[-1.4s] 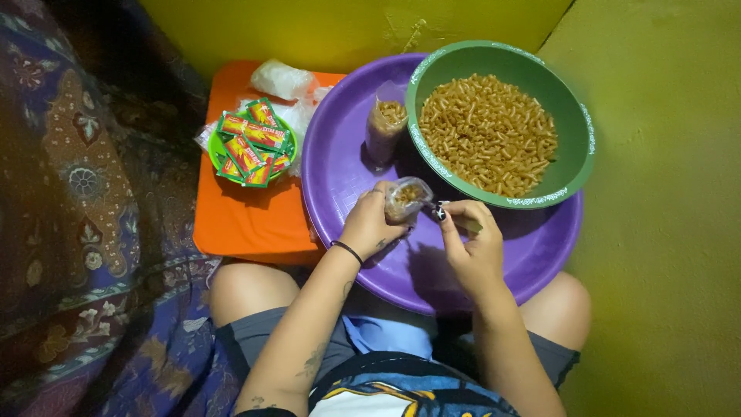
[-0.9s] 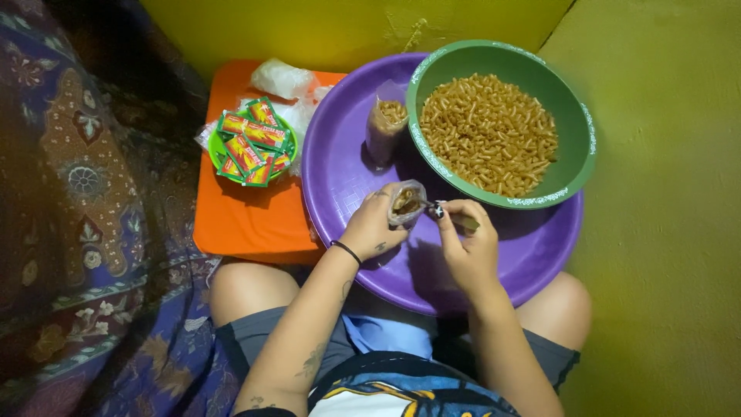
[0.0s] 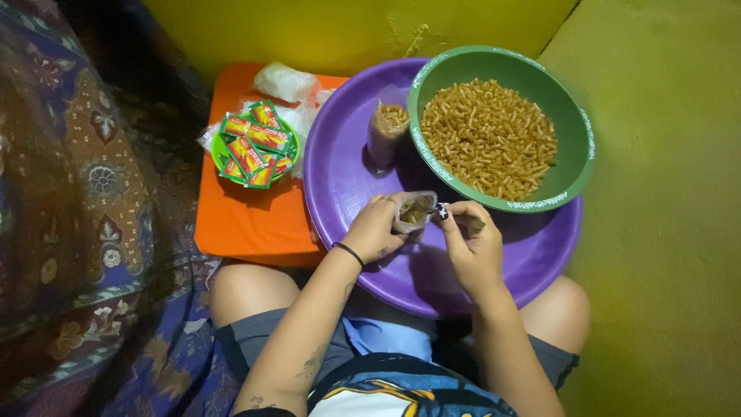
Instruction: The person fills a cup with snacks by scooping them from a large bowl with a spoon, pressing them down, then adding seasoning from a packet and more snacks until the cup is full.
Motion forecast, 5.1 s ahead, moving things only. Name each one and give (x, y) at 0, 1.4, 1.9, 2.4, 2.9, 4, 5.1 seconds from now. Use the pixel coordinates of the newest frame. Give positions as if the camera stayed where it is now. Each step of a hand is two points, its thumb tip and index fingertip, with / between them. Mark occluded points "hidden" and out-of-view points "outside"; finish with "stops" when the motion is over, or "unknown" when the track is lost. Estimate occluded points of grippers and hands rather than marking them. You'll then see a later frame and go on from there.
right hand: (441, 214)/(439, 217) (439, 218)/(437, 223) (436, 220)/(438, 220) (430, 223)/(430, 223) (428, 224)/(430, 223) (447, 216)/(447, 218) (440, 220)/(440, 225)

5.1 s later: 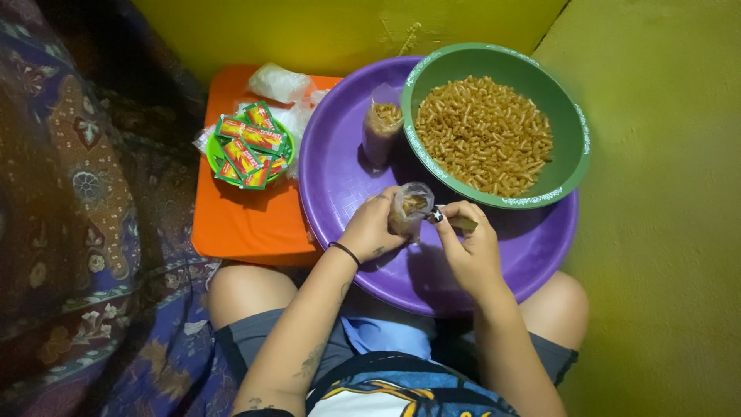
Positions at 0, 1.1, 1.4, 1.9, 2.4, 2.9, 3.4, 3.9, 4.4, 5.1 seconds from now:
clear plastic snack pouch: (410, 208) (403, 205) (404, 207) (401, 204) (399, 200) (400, 200) (400, 200) (400, 204) (399, 201) (393, 203)
metal spoon: (434, 214) (430, 215) (429, 214) (437, 210) (483, 168) (488, 175) (504, 171) (447, 192) (423, 207) (418, 212)
left hand: (410, 240)/(403, 192) (409, 227)/(399, 196) (405, 235)/(400, 199) (401, 226)/(394, 193) (404, 229)/(391, 194) (404, 228)/(391, 189) (405, 226)/(391, 187) (401, 224)/(392, 189) (406, 229)/(395, 191) (406, 219)/(394, 191)
right hand: (435, 218)/(435, 223) (433, 219)/(430, 224) (433, 216)/(430, 221) (441, 213)/(438, 215) (491, 170)/(489, 170) (512, 166)/(492, 174) (531, 157)/(511, 171) (471, 178)/(457, 192) (426, 214)/(428, 215) (425, 216)/(423, 220)

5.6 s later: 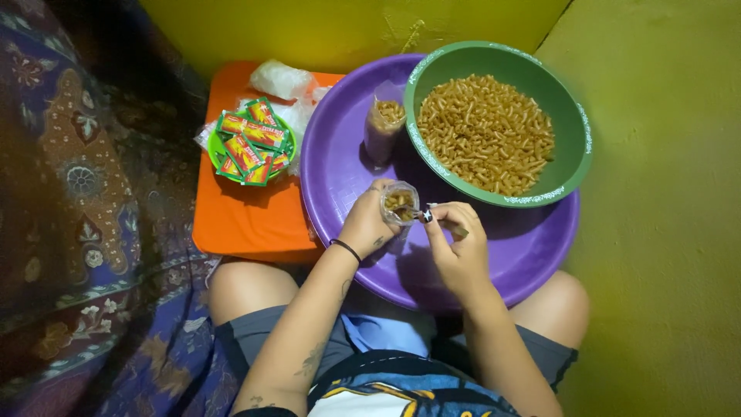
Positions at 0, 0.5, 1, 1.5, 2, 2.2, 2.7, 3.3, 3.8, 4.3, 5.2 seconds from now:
metal spoon: (420, 214) (416, 214) (417, 215) (422, 210) (431, 212) (423, 216) (422, 215) (427, 209) (418, 213) (498, 176) (483, 191)
right hand: (426, 216)/(426, 222) (420, 216)/(422, 218) (420, 219)/(421, 220) (429, 215)/(427, 218) (434, 214)/(428, 220) (428, 218)/(427, 223) (427, 218)/(424, 223) (432, 215)/(429, 219) (424, 219)/(424, 218) (503, 188)/(500, 177) (411, 228)/(419, 199)

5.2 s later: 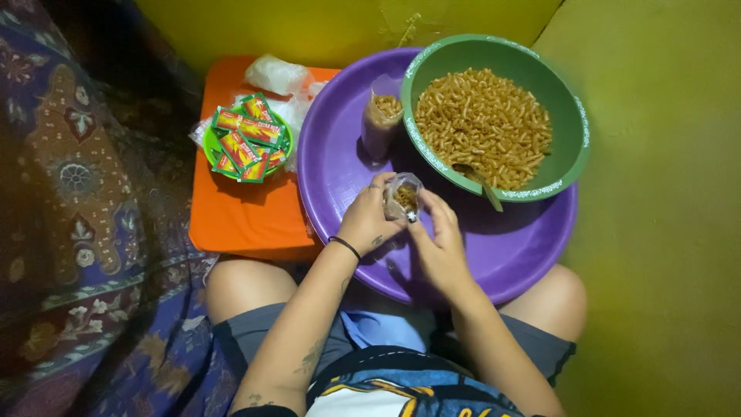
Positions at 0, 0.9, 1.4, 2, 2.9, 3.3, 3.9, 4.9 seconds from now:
green and red seasoning packet: (252, 169) (252, 169) (252, 169) (252, 169) (252, 169) (252, 169) (256, 178) (399, 214)
left hand: (401, 223)/(393, 179) (402, 222)/(393, 186) (399, 217)/(392, 175) (388, 225)/(388, 182) (382, 235)/(377, 194) (286, 189)/(275, 193) (269, 194)/(271, 198) (392, 225)/(386, 223)
right hand: (410, 223)/(418, 193) (449, 203)/(407, 182) (434, 194)/(421, 178) (398, 232)/(412, 193) (405, 218)/(426, 173) (330, 204)/(328, 193) (309, 208)/(295, 202) (405, 207)/(403, 206)

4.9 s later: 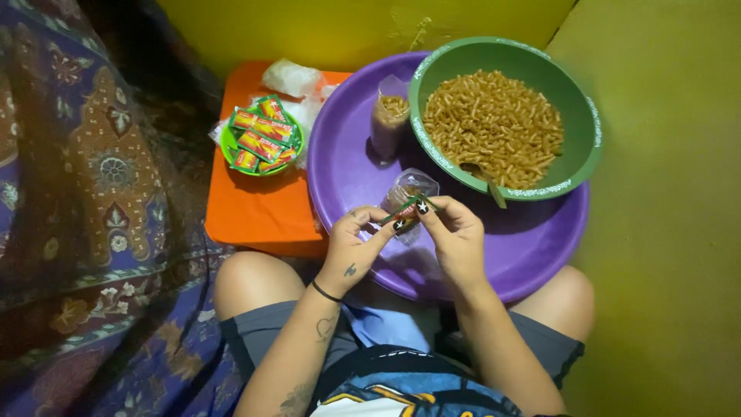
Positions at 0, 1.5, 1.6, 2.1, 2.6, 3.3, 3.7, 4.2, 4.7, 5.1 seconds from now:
green and red seasoning packet: (404, 213) (423, 202) (422, 202) hidden hidden hidden hidden hidden hidden hidden
left hand: (400, 225)/(394, 223) (420, 228)/(417, 190) (418, 225)/(416, 191) (425, 223)/(416, 191) (422, 224)/(417, 190) (415, 235)/(415, 192) (417, 222)/(412, 190) (414, 229)/(416, 190) (400, 224)/(413, 188) (413, 226)/(408, 180)
right hand: (414, 207)/(411, 207) (438, 210)/(427, 203) (438, 211)/(430, 203) (428, 213)/(424, 206) (430, 214)/(424, 207) (430, 212)/(434, 212) (430, 223)/(431, 214) (435, 227)/(428, 221) (440, 216)/(431, 213) (435, 213)/(428, 215)

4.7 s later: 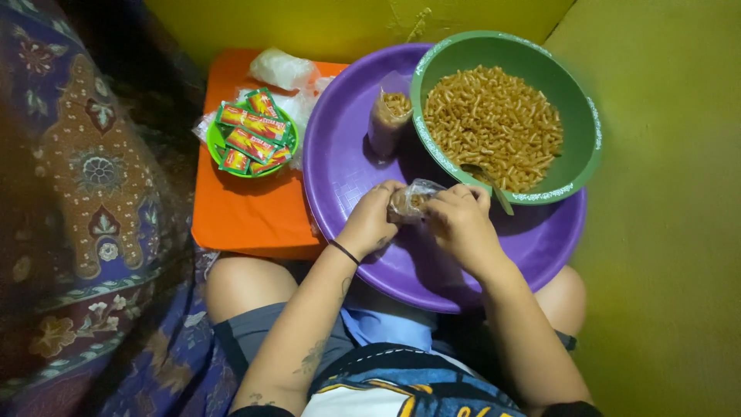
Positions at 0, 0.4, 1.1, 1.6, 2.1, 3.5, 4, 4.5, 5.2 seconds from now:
metal spoon: (492, 185) (492, 185) (492, 185) (492, 185) (492, 185) (492, 185) (508, 166) (514, 163) (523, 174)
left hand: (391, 227)/(404, 190) (405, 228)/(399, 181) (392, 232)/(399, 190) (399, 237)/(399, 185) (401, 230)/(403, 187) (408, 223)/(398, 184) stops
right hand: (431, 218)/(423, 216) (427, 215)/(419, 217) (434, 214)/(422, 212) (421, 222)/(416, 222) (423, 221)/(419, 223) (483, 214)/(505, 173) (523, 162)/(516, 162) (548, 156)/(537, 161) (553, 178)/(545, 175)

